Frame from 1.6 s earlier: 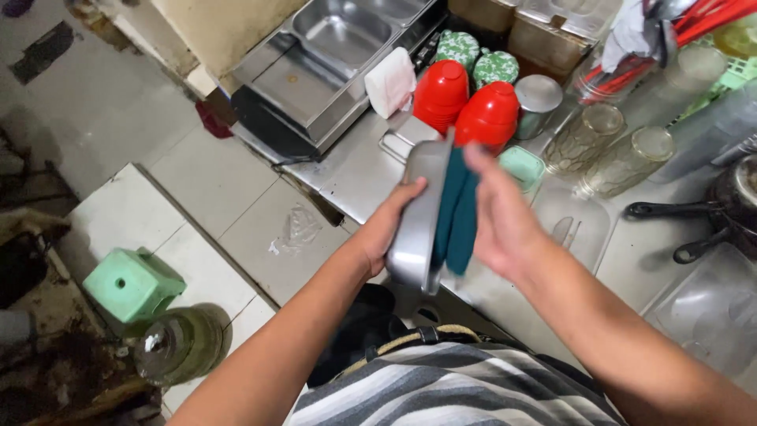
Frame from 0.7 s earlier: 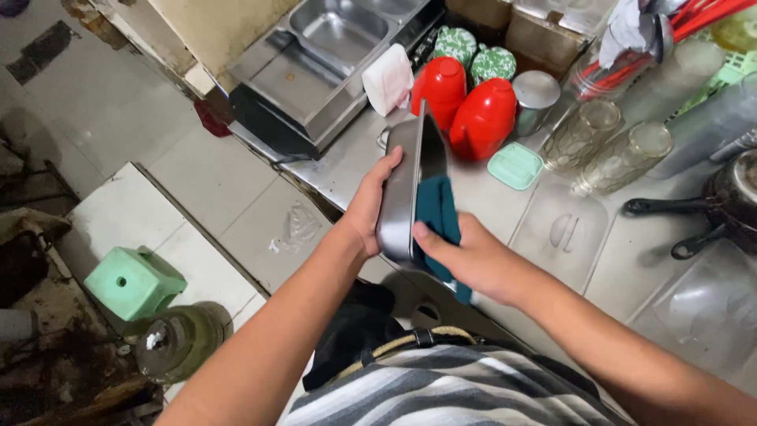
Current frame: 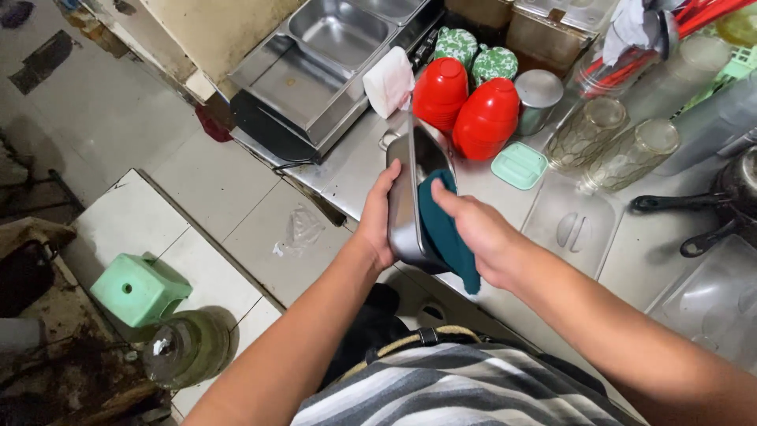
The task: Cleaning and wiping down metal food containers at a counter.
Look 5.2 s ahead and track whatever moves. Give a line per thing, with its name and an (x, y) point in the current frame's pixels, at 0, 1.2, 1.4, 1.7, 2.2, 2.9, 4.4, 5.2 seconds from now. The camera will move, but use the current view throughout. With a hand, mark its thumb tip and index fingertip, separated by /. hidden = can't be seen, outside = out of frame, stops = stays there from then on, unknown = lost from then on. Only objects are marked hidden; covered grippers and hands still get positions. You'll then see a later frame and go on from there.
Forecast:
stainless steel food pan: (418, 195) (415, 173) (412, 181) (427, 185) (446, 200) (413, 177) (449, 217) (414, 205)
dark teal cloth: (446, 231) (458, 176) (440, 213) (430, 218) (479, 164) (445, 232) (463, 177) (474, 174)
left hand: (398, 154)/(433, 171) (376, 136)/(418, 168) (363, 131)/(430, 157) (395, 143)/(431, 159) (436, 156)/(422, 133) (392, 131)/(430, 156) (411, 158)/(454, 181) (383, 153)/(420, 177)
right hand: (439, 183)/(414, 210) (431, 211)/(439, 203) (424, 252)/(445, 245) (411, 264)/(419, 258) (461, 116)/(442, 139) (423, 226)/(411, 224) (449, 155)/(437, 155) (450, 214)/(435, 195)

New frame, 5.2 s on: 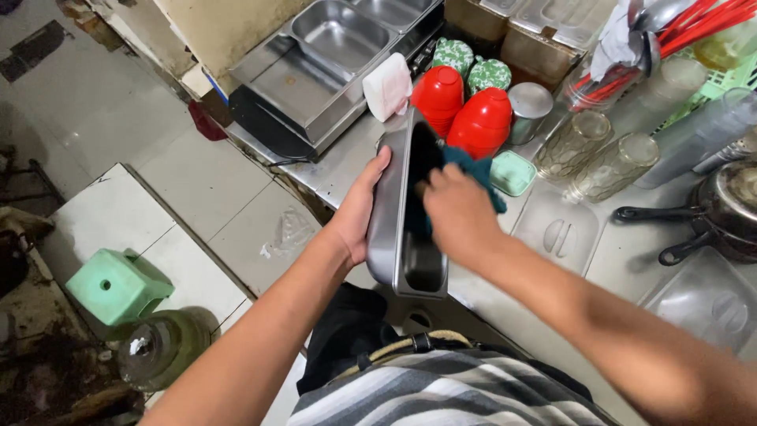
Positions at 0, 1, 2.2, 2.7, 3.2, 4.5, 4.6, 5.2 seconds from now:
stainless steel food pan: (408, 204) (418, 204) (413, 187) (428, 200) (417, 187) (459, 202) (450, 193) (456, 206)
dark teal cloth: (465, 178) (421, 209) (434, 236) (443, 249) (427, 243) (474, 177) (459, 198) (473, 196)
left hand: (381, 152)/(415, 177) (382, 152)/(425, 168) (383, 139)/(422, 159) (401, 149)/(443, 171) (388, 134)/(425, 155) (442, 145)/(472, 168) (426, 139)/(459, 162) (419, 149)/(455, 172)
right hand: (441, 215)/(428, 196) (444, 219)/(431, 203) (457, 254)/(441, 246) (426, 220)/(416, 207) (423, 248)/(428, 223) (447, 195)/(443, 174) (450, 217)/(432, 190) (438, 228)/(425, 184)

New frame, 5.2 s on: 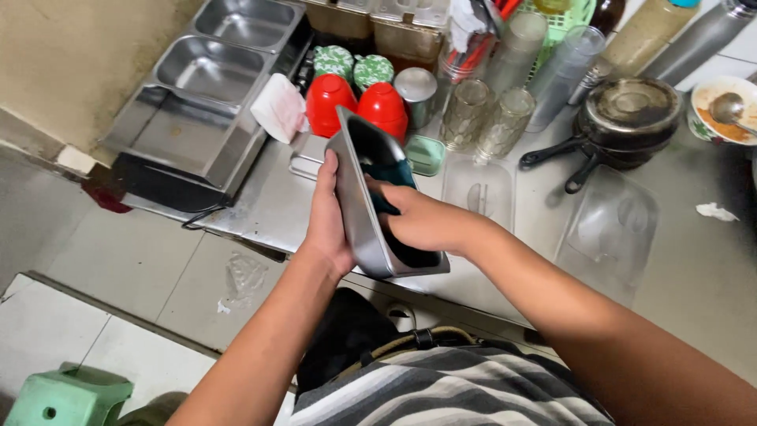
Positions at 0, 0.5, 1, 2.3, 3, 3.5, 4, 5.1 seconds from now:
stainless steel food pan: (378, 198) (352, 215) (353, 233) (359, 246) (315, 239) (314, 235) (328, 245) (357, 190)
dark teal cloth: (388, 185) (365, 194) (357, 214) (356, 210) (348, 279) (341, 269) (361, 294) (378, 238)
left hand: (323, 156)/(368, 166) (300, 167)/(351, 177) (304, 181)/(357, 194) (304, 197)/(364, 205) (272, 195)/(319, 208) (274, 193)/(329, 205) (287, 200)/(338, 204) (307, 150)/(357, 159)
right hand: (365, 225)/(340, 187) (323, 245)/(315, 200) (322, 238)/(318, 229) (328, 234)/(324, 235) (345, 315)/(336, 300) (315, 253)/(312, 246) (343, 304)/(345, 298) (388, 257)/(374, 252)

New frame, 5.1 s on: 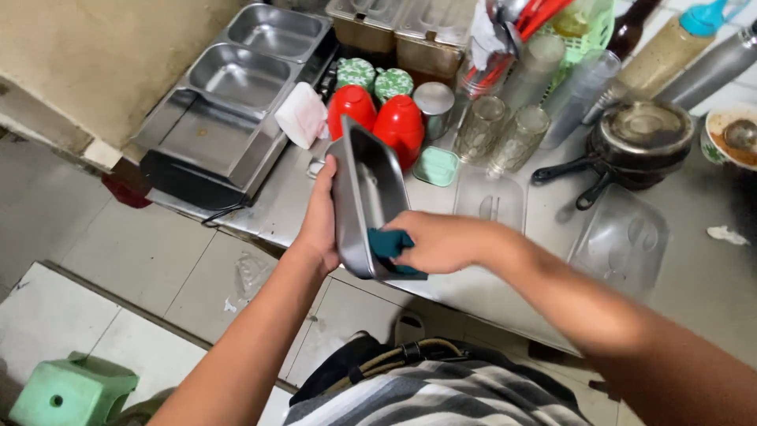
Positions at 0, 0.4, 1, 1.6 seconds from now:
stainless steel food pan: (371, 199) (389, 178) (323, 174) (226, 129)
dark teal cloth: (390, 246) (419, 138) (482, 197) (295, 183)
left hand: (328, 158)/(373, 169) (334, 143)/(374, 151) (250, 158)/(297, 144) (139, 117)/(172, 123)
right hand: (399, 265)/(385, 260) (405, 194)/(378, 165) (465, 122)/(440, 169) (275, 135)/(287, 145)

